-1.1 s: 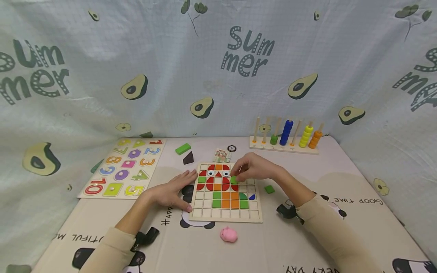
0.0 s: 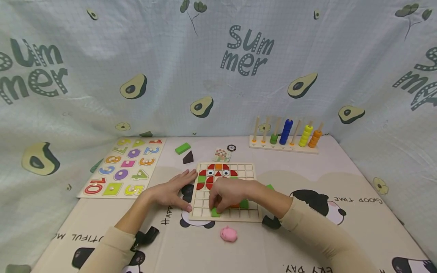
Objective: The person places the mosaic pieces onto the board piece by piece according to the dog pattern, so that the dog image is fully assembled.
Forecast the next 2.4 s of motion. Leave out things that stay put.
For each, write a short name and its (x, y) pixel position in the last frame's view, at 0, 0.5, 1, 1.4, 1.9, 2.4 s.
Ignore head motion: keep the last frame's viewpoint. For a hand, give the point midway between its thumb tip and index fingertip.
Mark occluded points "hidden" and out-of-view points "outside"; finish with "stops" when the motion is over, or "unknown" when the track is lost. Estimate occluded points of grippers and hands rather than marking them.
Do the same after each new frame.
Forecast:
green square mosaic tile: (270, 188) (270, 188) (270, 188) (268, 187) (267, 179) hidden
right hand: (210, 212) (228, 186) (262, 181) (265, 188) (265, 178) unknown

